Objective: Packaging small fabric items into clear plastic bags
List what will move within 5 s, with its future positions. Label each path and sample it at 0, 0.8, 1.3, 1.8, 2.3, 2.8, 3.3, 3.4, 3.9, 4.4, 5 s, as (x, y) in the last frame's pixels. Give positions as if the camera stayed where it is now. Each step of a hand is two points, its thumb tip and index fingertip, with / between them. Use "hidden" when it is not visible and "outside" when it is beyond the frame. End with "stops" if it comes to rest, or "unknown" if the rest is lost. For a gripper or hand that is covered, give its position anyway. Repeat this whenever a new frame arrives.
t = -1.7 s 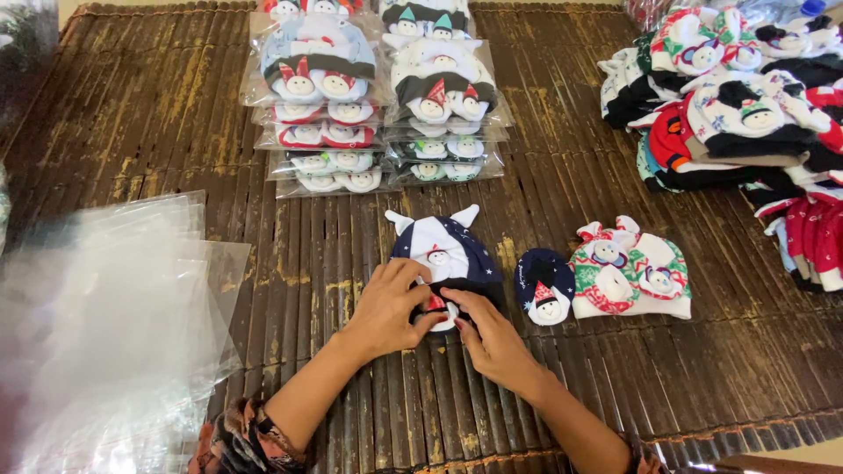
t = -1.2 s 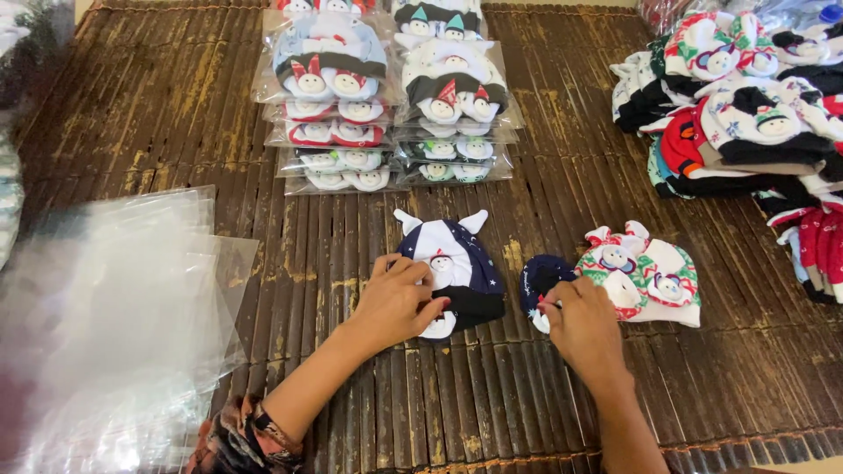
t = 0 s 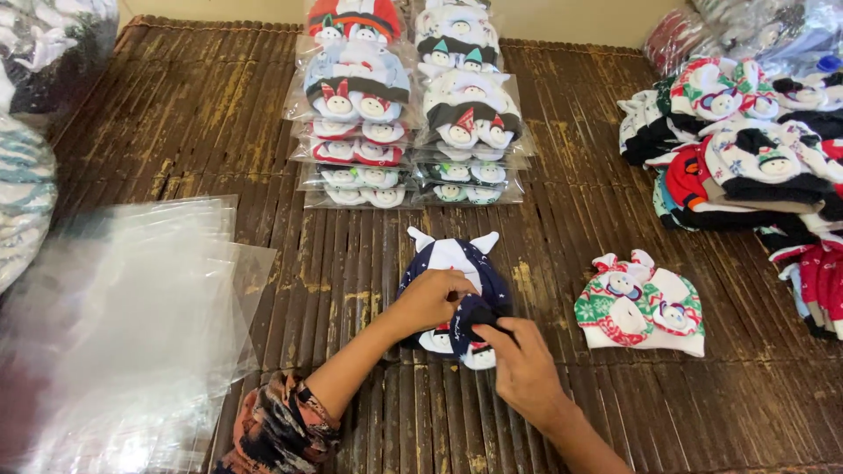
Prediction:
navy snowman baby bootie: (437, 338) (437, 338) (437, 338) (437, 338) (437, 338) (437, 338) (455, 326) (455, 327) (460, 329) (455, 328) (451, 340)
navy snowman baby bootie: (476, 336) (494, 338) (495, 333) (494, 330) (488, 334) stops
left hand: (455, 302)/(474, 297) (490, 319)/(490, 314) (478, 323)/(484, 306) (473, 318)/(482, 304) (470, 324)/(485, 304) (470, 321)/(474, 322) (444, 333)/(460, 315) (448, 328)/(455, 318) (448, 330)/(456, 325) (461, 321)/(463, 319) (460, 320)/(446, 308)
right hand: (500, 351)/(479, 328) (506, 328)/(523, 298) (515, 319)/(511, 306) (516, 318)/(527, 319) (491, 340)/(498, 327) (499, 324)/(502, 322) (500, 322)/(498, 310) (500, 323)/(497, 309) (501, 323)/(498, 309) (502, 320)/(497, 318) (498, 325)/(498, 319)

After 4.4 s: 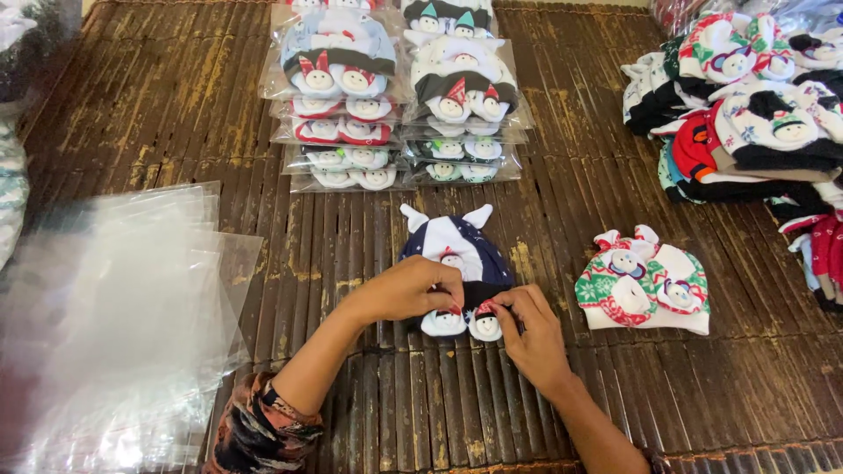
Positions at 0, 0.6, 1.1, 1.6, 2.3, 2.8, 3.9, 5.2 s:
navy and white baby hat: (456, 261) (451, 268) (456, 264) (449, 268) (449, 270) (454, 267) (445, 263) (484, 339)
navy snowman baby bootie: (444, 320) (444, 330) (443, 318) (431, 318) (431, 318) (431, 318) (431, 318) (496, 407)
navy snowman baby bootie: (485, 323) (485, 326) (485, 322) (475, 324) (471, 326) (471, 326) (471, 326) (543, 401)
clear plastic bag: hidden hidden hidden hidden (141, 315) (350, 290) (420, 247) (440, 251)
left hand: (454, 309)/(457, 307) (454, 307)/(440, 296) (446, 295)/(454, 281) (361, 284)/(369, 256) (191, 305)/(177, 310) (384, 221)/(378, 231) (412, 293)/(423, 272) (458, 305)/(470, 287)
right hand: (497, 306)/(492, 304) (493, 312)/(493, 305) (519, 295)/(509, 285) (490, 299)/(481, 291) (514, 297)/(511, 289) (415, 361)/(411, 298) (465, 281)/(490, 275) (524, 335)/(530, 317)

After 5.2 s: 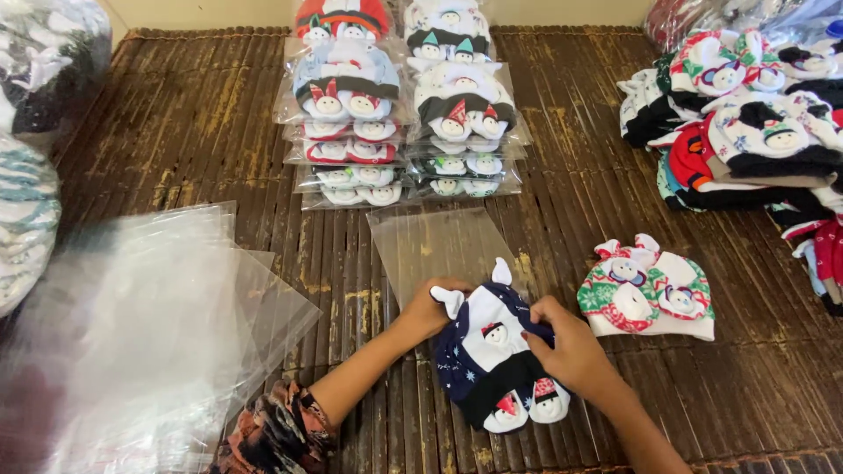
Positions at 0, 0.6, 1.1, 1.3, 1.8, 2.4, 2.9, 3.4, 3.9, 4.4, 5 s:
navy and white baby hat: (490, 345) (493, 354) (501, 356) (506, 353) (493, 349) (495, 357) (498, 351) (491, 347) (491, 345) (468, 329) (483, 294)
navy snowman baby bootie: (504, 412) (499, 420) (505, 423) (507, 421) (509, 409) (509, 412) (502, 424) (504, 417) (505, 412) (475, 410) (507, 364)
navy snowman baby bootie: (547, 400) (554, 392) (562, 384) (565, 380) (549, 394) (557, 390) (563, 387) (552, 392) (541, 397) (511, 390) (544, 344)
clear plastic bag: (445, 261) (434, 261) (430, 265) (433, 262) (427, 256) (436, 257) (442, 267) stops
left hand: (464, 312)/(475, 295) (456, 284)/(468, 272) (473, 287)/(485, 258) (468, 274)/(469, 269) (468, 268)/(475, 265) (498, 281)/(498, 284) (513, 336)/(526, 305) (491, 334)/(514, 297) (470, 351)/(482, 314) (473, 353)/(492, 317) (502, 330)/(505, 282)
right hand: (530, 341)/(535, 322) (465, 357)/(457, 315) (454, 369)/(448, 344) (457, 360)/(451, 333) (499, 309)/(490, 295) (479, 330)/(488, 290) (477, 367)/(474, 337) (481, 375)/(475, 348) (533, 364)/(545, 335) (509, 349)/(502, 323) (549, 327)/(534, 311)

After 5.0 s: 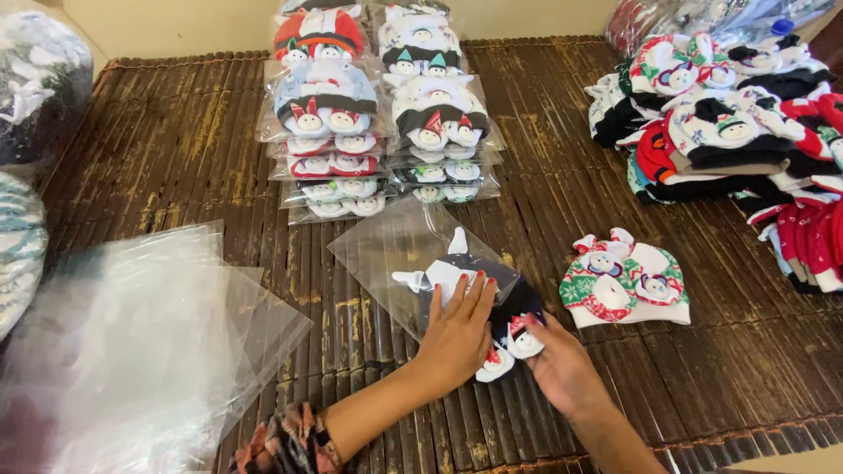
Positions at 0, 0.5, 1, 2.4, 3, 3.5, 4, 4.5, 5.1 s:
navy and white baby hat: (468, 296) (464, 300) (458, 292) (442, 264) stops
navy snowman baby bootie: (494, 362) (489, 358) hidden (450, 307) (452, 312) (440, 313) stops
navy snowman baby bootie: (524, 337) (520, 335) hidden (482, 296) (487, 302) (477, 313) stops
clear plastic bag: (424, 273) (433, 273) (452, 292) (456, 293) (460, 298) (457, 303) stops
left hand: (487, 330)/(488, 283) (490, 332)/(499, 290) (514, 369)/(524, 320) (503, 369)/(517, 332) (414, 325)/(401, 290) (395, 323)/(389, 284) (433, 369)/(437, 350) (434, 345)/(443, 321) (437, 345)/(446, 326)
right hand: (533, 325)/(518, 311) (513, 331)/(511, 304) (522, 338)/(514, 318) unknown

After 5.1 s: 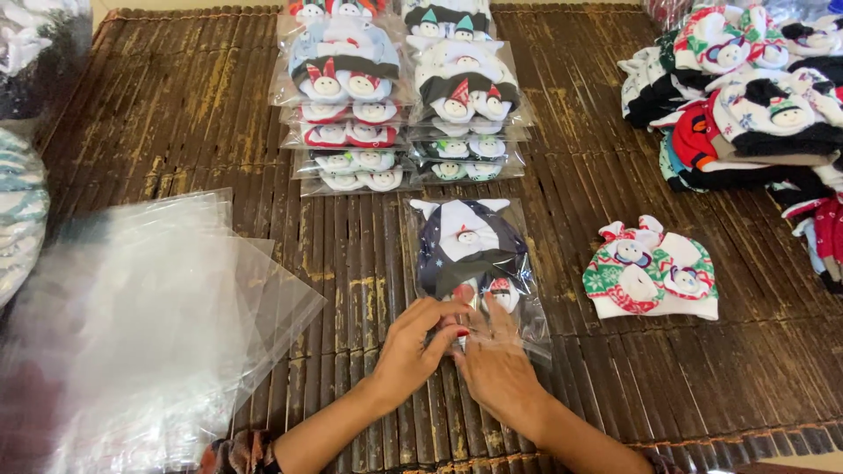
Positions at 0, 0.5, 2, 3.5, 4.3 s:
clear plastic bag: (477, 287) (475, 286) (473, 285) (467, 256) (473, 257)
left hand: (459, 330)/(468, 310) (444, 317)/(446, 296) (426, 320)/(406, 266) (404, 299)/(409, 300) (428, 297)/(422, 270)
right hand: (454, 356)/(469, 336) (451, 345)/(468, 295) (566, 322)/(563, 330) (533, 301)/(529, 297) (525, 280)/(530, 250)

